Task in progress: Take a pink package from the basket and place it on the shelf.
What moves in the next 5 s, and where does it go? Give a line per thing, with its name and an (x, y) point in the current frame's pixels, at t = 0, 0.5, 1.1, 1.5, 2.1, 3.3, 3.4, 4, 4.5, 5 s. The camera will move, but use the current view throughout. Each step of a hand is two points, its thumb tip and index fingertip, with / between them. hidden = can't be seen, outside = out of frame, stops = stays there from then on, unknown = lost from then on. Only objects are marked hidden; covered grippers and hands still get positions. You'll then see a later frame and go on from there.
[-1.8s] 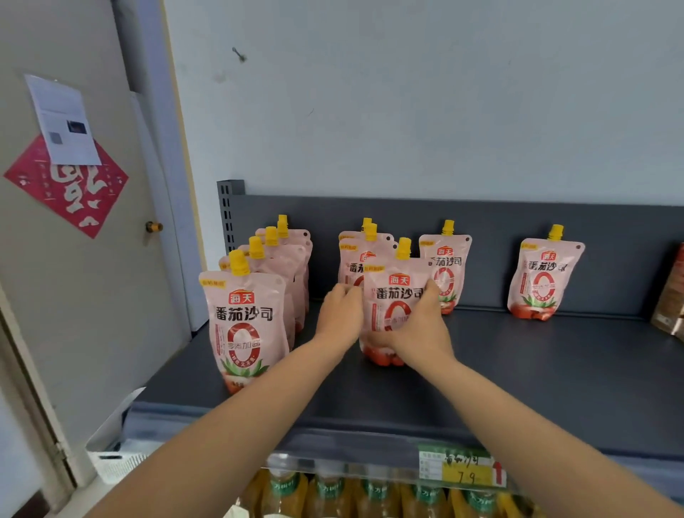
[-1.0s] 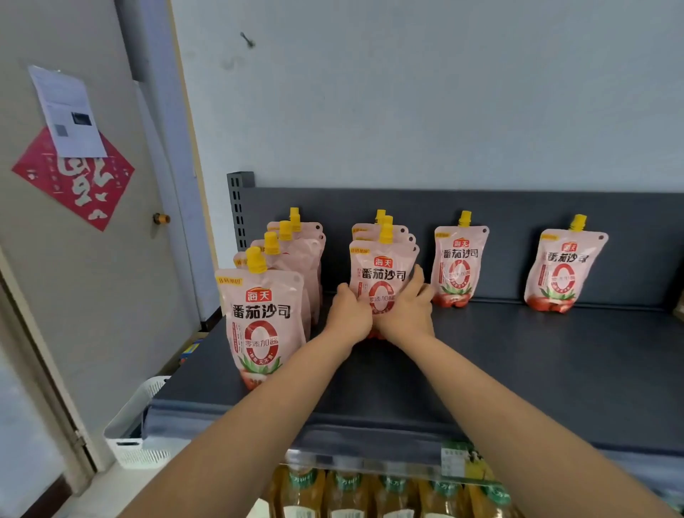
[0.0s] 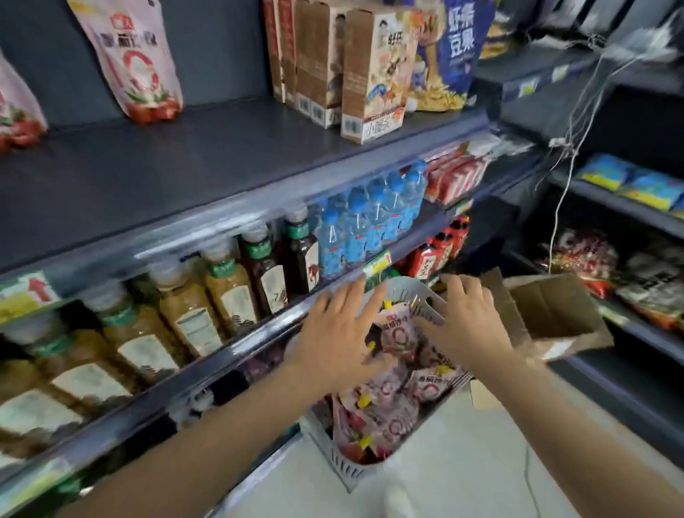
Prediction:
pink ketchup pouch with yellow cap: hidden (400, 356) (410, 331) (373, 344) (385, 344) (361, 346) (362, 344) (282, 329) outside outside
pink ketchup pouch with yellow cap: hidden (454, 324) (454, 324) (442, 340) (421, 348) (398, 385) (398, 379) (349, 304) (106, 211) outside
left hand: (398, 356)/(379, 282) (412, 371)/(379, 325) (425, 357)/(380, 316) (398, 369)/(345, 336) (405, 376)/(354, 333) (380, 373)/(328, 342) (382, 373)/(329, 339) (321, 363)/(232, 292) outside outside
right hand: (414, 317)/(441, 280) (434, 371)/(425, 366) (408, 318)/(419, 321) (415, 348)/(408, 352) (416, 335)/(414, 335) (391, 414)/(388, 356) (387, 400)/(393, 345) (319, 346)/(362, 266) (43, 293)/(150, 118) outside

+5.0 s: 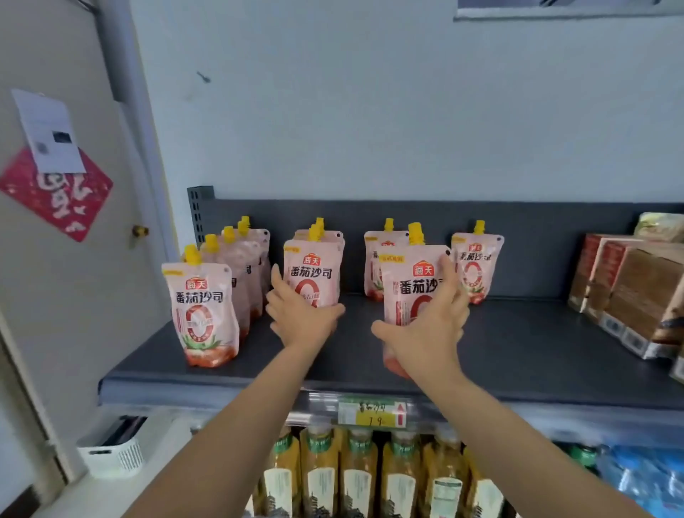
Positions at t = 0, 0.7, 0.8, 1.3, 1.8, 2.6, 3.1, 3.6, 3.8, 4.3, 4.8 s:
pink ketchup pouch with yellow cap: (311, 283) (308, 292) (306, 291) (286, 259) hidden hidden hidden hidden hidden hidden hidden
pink ketchup pouch with yellow cap: (415, 307) (358, 315) (344, 315) (290, 316) (314, 319) hidden hidden hidden hidden hidden hidden
left hand: (341, 306)/(275, 268) (327, 331)/(290, 289) (310, 326)/(278, 284) (271, 368)/(259, 303) outside/(508, 430) outside outside outside outside outside outside
right hand: (373, 323)/(443, 254) (315, 325)/(386, 270) (299, 323)/(375, 270) (258, 320)/(341, 276) (597, 487)/(664, 452) outside outside outside outside outside outside

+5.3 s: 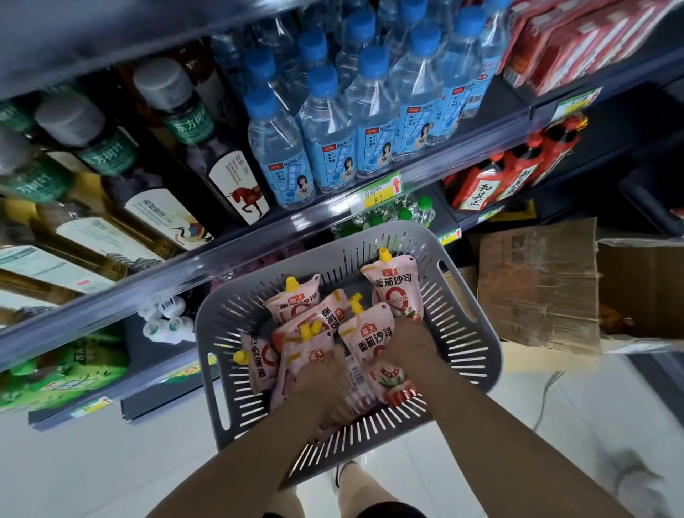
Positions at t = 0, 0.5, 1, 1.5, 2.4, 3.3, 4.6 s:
pink ketchup pouch with yellow cap: (351, 390) (326, 379) (299, 360) (338, 334) (318, 334) (328, 342) (321, 345)
pink ketchup pouch with yellow cap: (379, 352) (383, 352) (391, 349) (391, 346) (392, 353) (379, 357) (367, 365)
left hand: (362, 412)/(343, 356) (359, 379)/(337, 373) (312, 328)/(306, 330) (352, 357)/(335, 311) (321, 375)/(308, 301) (340, 388)/(312, 312) (345, 390)/(302, 315)
right hand: (362, 368)/(390, 339) (366, 347)/(375, 335) (401, 338)/(400, 328) (407, 336)/(404, 329) (407, 342)/(414, 331) (392, 371)/(405, 348) (391, 347)/(386, 343)

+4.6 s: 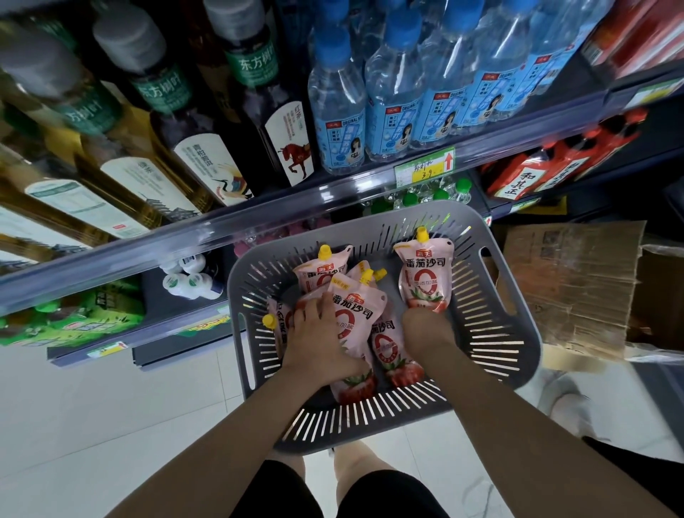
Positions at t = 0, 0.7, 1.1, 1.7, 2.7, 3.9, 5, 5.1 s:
pink ketchup pouch with yellow cap: (351, 318) (343, 317) (342, 314) (335, 317) (342, 314) hidden hidden hidden
pink ketchup pouch with yellow cap: (393, 344) (384, 352) (383, 358) (384, 337) (413, 322) (74, 287) hidden hidden
left hand: (368, 365)/(330, 286) (367, 366)/(325, 285) (369, 362)/(322, 283) (363, 367)/(314, 288) (371, 362)/(324, 287) outside unknown
right hand: (415, 328)/(410, 324) (391, 346)/(400, 358) (389, 355)/(387, 357) (358, 337)/(390, 309) (390, 328)/(436, 288) outside/(137, 195) unknown

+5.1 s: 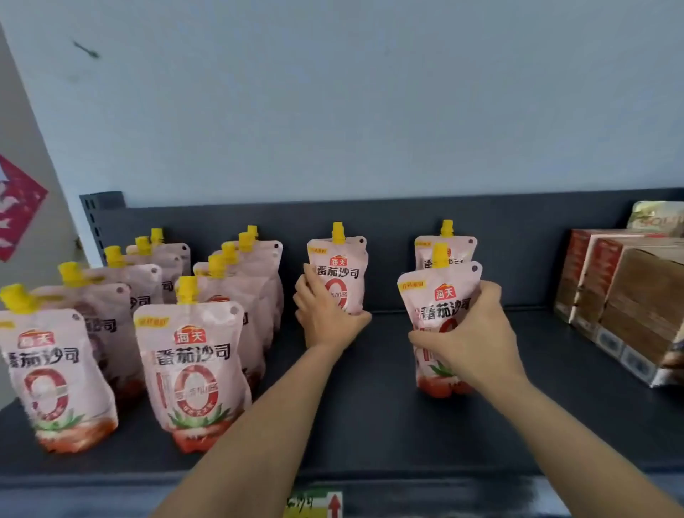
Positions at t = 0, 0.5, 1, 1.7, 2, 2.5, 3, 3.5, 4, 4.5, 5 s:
pink ketchup pouch with yellow cap: (338, 281) (337, 291) (338, 295) (330, 257) (330, 257) hidden hidden hidden hidden hidden hidden
pink ketchup pouch with yellow cap: (442, 328) (437, 327) (403, 315) (344, 308) (338, 277) stops
left hand: (369, 310)/(307, 263) (372, 311)/(312, 274) (361, 325)/(315, 277) (310, 306)/(325, 297) (326, 313)/(305, 294) outside/(509, 491) outside outside outside outside outside
right hand: (409, 336)/(460, 293) (395, 334)/(457, 301) (368, 313)/(429, 284) (314, 296)/(365, 274) (334, 289)/(380, 265) outside outside outside outside outside outside

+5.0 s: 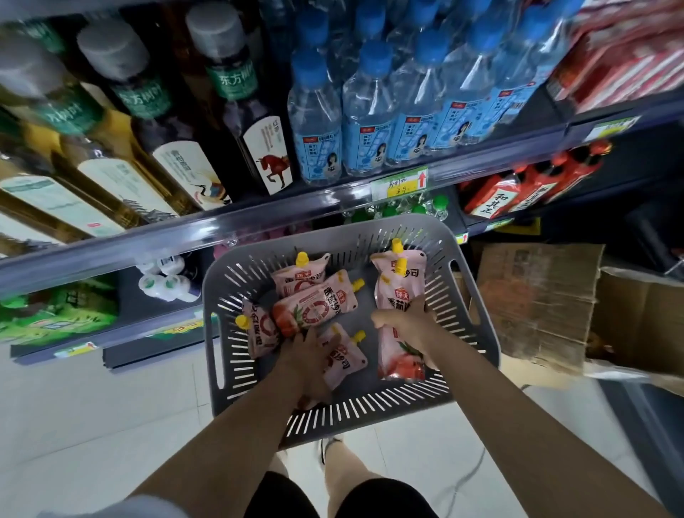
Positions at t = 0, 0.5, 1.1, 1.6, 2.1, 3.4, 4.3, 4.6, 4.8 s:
pink ketchup pouch with yellow cap: (329, 363) (335, 337) outside hidden hidden hidden hidden hidden hidden
pink ketchup pouch with yellow cap: (400, 326) (417, 305) outside hidden hidden hidden hidden hidden hidden
left hand: (332, 401)/(338, 333) (344, 378)/(331, 313) outside unknown
right hand: (373, 322)/(417, 295) (380, 295)/(443, 268) outside unknown

